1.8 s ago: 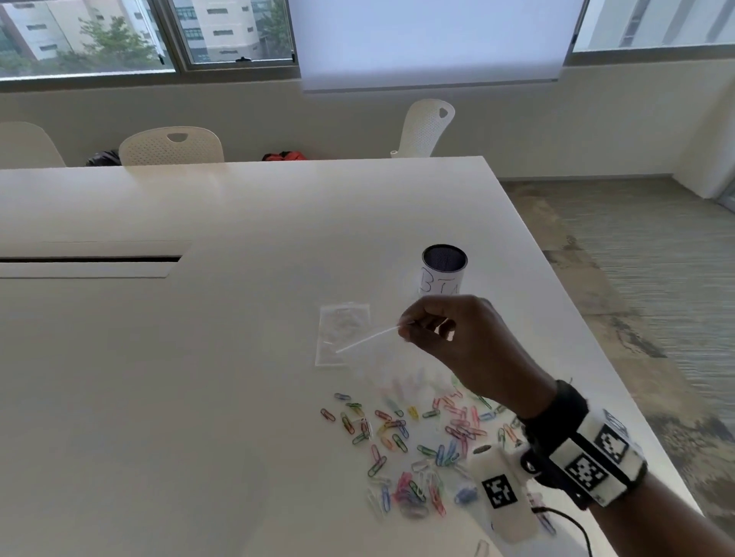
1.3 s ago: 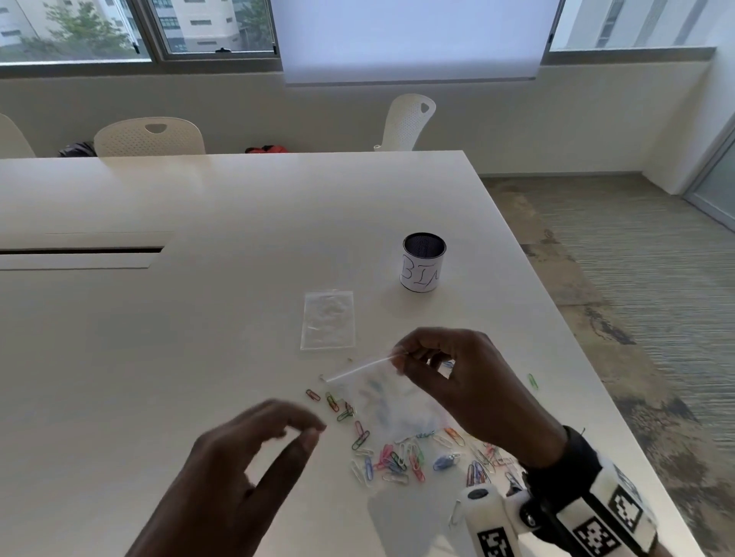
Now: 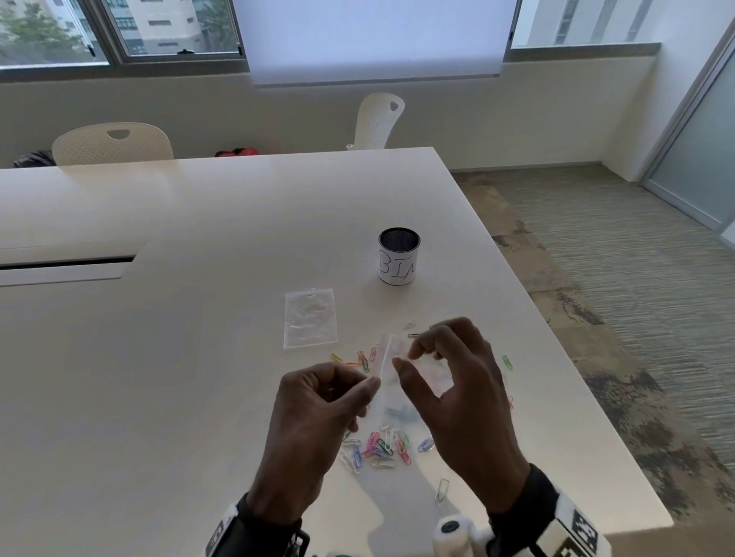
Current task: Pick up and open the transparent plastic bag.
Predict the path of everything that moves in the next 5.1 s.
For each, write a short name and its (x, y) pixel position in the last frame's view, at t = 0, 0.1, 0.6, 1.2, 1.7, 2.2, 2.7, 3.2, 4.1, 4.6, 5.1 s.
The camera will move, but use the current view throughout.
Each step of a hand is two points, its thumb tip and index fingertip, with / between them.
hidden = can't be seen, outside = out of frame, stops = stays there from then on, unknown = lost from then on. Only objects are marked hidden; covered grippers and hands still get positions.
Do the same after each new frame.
transparent zip bag: (396, 379) (396, 380) (381, 378) (379, 365) (378, 360) (379, 341) (377, 323) (379, 326) (385, 316) (371, 334) (368, 339)
left hand: (379, 385)/(376, 396) (383, 385)/(379, 394) (381, 379)/(389, 391) (378, 366)/(383, 380) (379, 360)/(374, 372) (376, 345)/(368, 354) (385, 333)/(379, 331) (371, 334)/(370, 327) (357, 329)/(358, 318) (384, 379)/(372, 287) (386, 371)/(376, 311)
right hand: (395, 369)/(410, 368) (388, 376)/(399, 375) (382, 400)/(389, 378) (390, 372)/(395, 378) (383, 367)/(386, 373) (397, 347)/(404, 351) (383, 329)/(395, 329) (390, 323)/(403, 323) (399, 317)/(408, 317) (382, 325)/(390, 323) (381, 328)/(387, 322)

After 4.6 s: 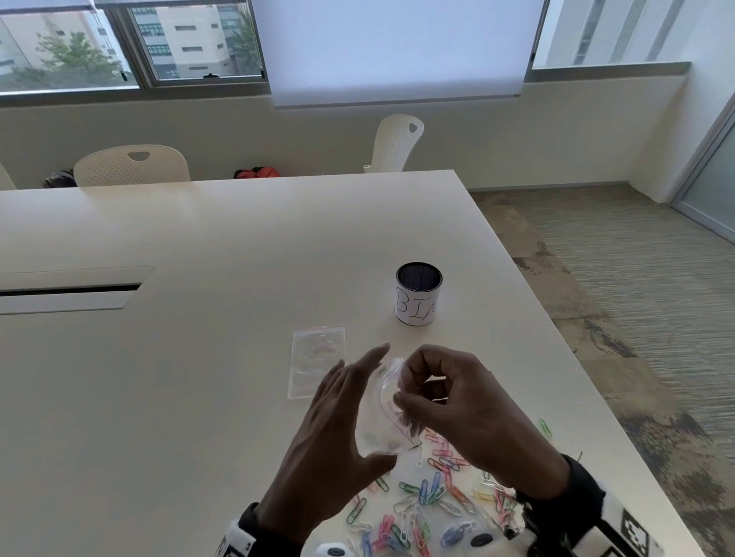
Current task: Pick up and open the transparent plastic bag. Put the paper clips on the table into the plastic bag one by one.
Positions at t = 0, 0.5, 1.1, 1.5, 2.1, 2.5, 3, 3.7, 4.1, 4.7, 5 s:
transparent zip bag: (387, 408) (384, 411) (293, 419) (261, 435) (265, 432) (279, 432) (301, 431) (300, 428) (296, 425) (294, 429) (301, 427)
small bunch of paper clips: hidden hidden hidden hidden hidden hidden (336, 405) (315, 415) hidden hidden hidden
left hand: (402, 461)/(389, 351) (404, 449)/(394, 375) (310, 449)/(295, 388) (275, 467)/(257, 403) (280, 463)/(261, 398) (291, 460)/(277, 402) (316, 459)/(298, 408) (316, 453)/(302, 403) (312, 447)/(294, 401) (306, 456)/(290, 404) (312, 452)/(298, 402)
right hand: (400, 396)/(411, 396) (399, 399)/(408, 393) (362, 448)/(353, 394) (313, 475)/(298, 429) (340, 505)/(307, 454) (344, 459)/(334, 460) (343, 409)/(340, 401) (321, 405)/(314, 409) (343, 382)/(338, 383) (355, 450)/(351, 448) (373, 486)/(346, 416)

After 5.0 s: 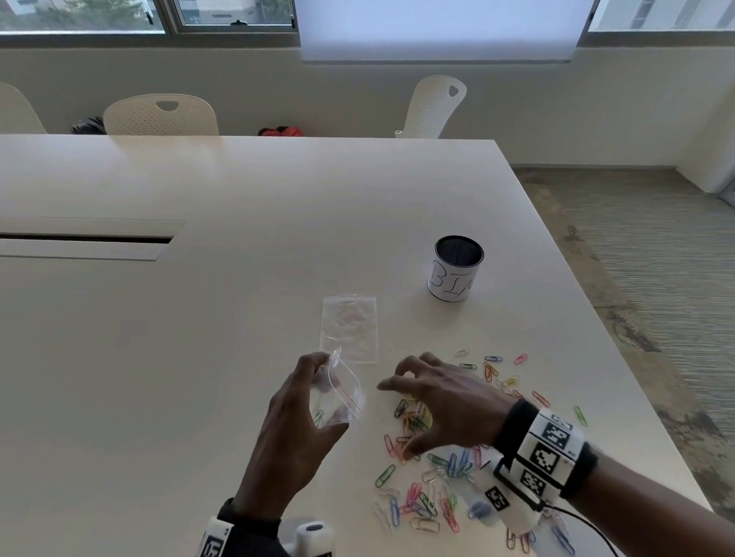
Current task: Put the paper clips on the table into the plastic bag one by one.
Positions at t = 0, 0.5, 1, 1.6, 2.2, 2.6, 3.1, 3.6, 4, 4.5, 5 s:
transparent zip bag: (336, 392) (346, 401) (349, 406) (341, 406) (352, 396) (353, 393) (361, 393) stops
small bunch of paper clips: hidden hidden (408, 386) (347, 395) hidden hidden hidden hidden hidden hidden hidden
small bunch of paper clips: hidden hidden hidden hidden (413, 418) (400, 417) (405, 426) (414, 424) (421, 423) (405, 393) (376, 383)
left hand: (346, 417)/(335, 367) (356, 425)/(342, 376) (359, 429)/(345, 382) (362, 425)/(350, 378) (370, 421)/(353, 366) (371, 421)/(355, 365) (377, 420)/(361, 365) (372, 419)/(360, 367) (371, 420)/(359, 367) (374, 418)/(362, 367) (378, 415)/(364, 368)
right hand: (403, 455)/(378, 385) (402, 412)/(402, 416) (405, 380)/(401, 371) (350, 401)/(339, 396) (438, 378)/(420, 354) (411, 406)/(393, 390) (392, 436)/(384, 416) (413, 435)/(395, 426) (423, 429)/(416, 428) (405, 389)/(411, 383) (369, 392)/(363, 386)

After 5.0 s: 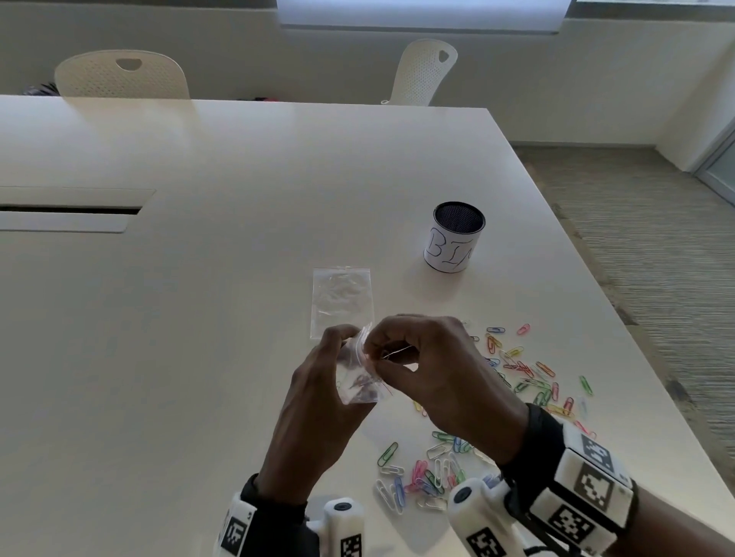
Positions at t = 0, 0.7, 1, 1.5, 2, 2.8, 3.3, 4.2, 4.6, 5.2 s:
transparent zip bag: (359, 370) (357, 365) (358, 364) (367, 366) (371, 366) stops
small bunch of paper clips: (424, 479) (424, 479) (425, 481) (452, 471) (436, 439) (390, 355) hidden hidden hidden hidden
small bunch of paper clips: hidden hidden hidden hidden hidden hidden (451, 407) (452, 402) (459, 390) (399, 356)
left hand: (381, 391)/(365, 340) (375, 390)/(354, 332) (378, 387)/(358, 332) (383, 391)/(365, 334) (385, 392)/(370, 334) (395, 394)/(379, 339) (391, 392)/(373, 339) (391, 389)/(372, 337) (387, 392)/(371, 341) (395, 393)/(376, 339)
right hand: (372, 365)/(366, 360) (393, 504)/(367, 465) (409, 496)/(393, 486) (455, 514)/(409, 469) (443, 457)/(418, 437) (390, 354)/(380, 343) (434, 350)/(431, 321) (447, 404)/(439, 393) (458, 394)/(453, 385) (404, 363)/(401, 348)

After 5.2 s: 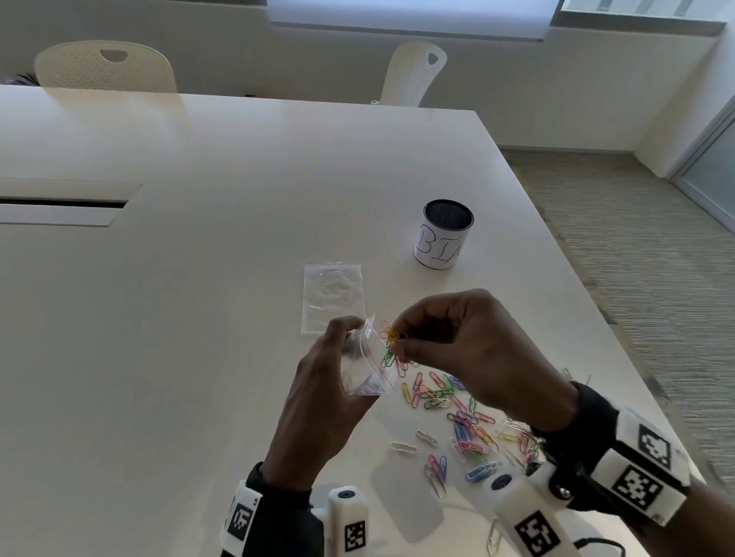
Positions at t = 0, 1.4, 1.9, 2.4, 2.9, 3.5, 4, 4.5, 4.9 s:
small bunch of paper clips: (430, 393) (431, 400) (454, 390) (456, 400) (451, 391) (405, 342) (395, 344) hidden hidden
right hand: (396, 353)/(393, 338) (416, 418)/(398, 395) (438, 413)/(416, 379) (450, 404)/(437, 400) (448, 395)/(441, 395) (400, 350)/(396, 337) (393, 351)/(381, 334) (406, 444)/(392, 420) (453, 460)/(441, 448)

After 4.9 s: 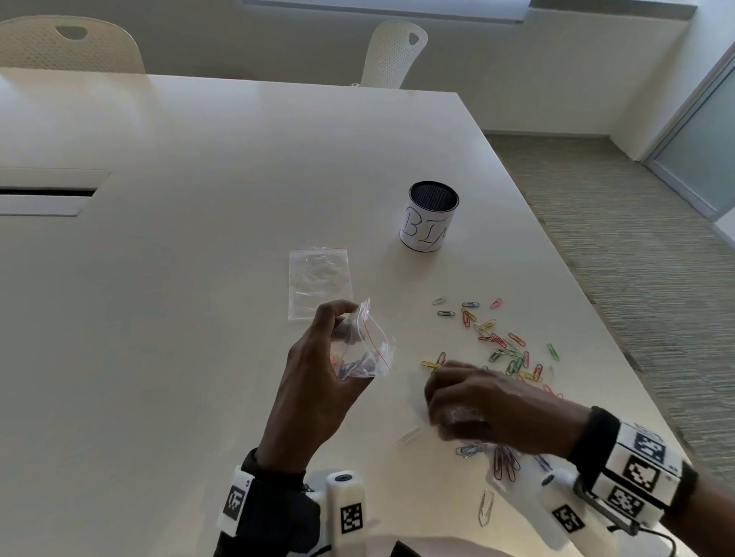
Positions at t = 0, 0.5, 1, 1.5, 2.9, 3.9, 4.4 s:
small bunch of paper clips: hidden hidden (477, 325) (463, 330) (441, 344) hidden hidden
left hand: (377, 367)/(359, 314) (381, 367)/(365, 314) (385, 366)/(366, 314) stops
right hand: (444, 437)/(432, 426) (461, 301)/(440, 291) (505, 285)/(486, 280) (470, 321)/(450, 321) (443, 345)/(438, 334) (437, 335)/(427, 327) (454, 410)/(430, 372)

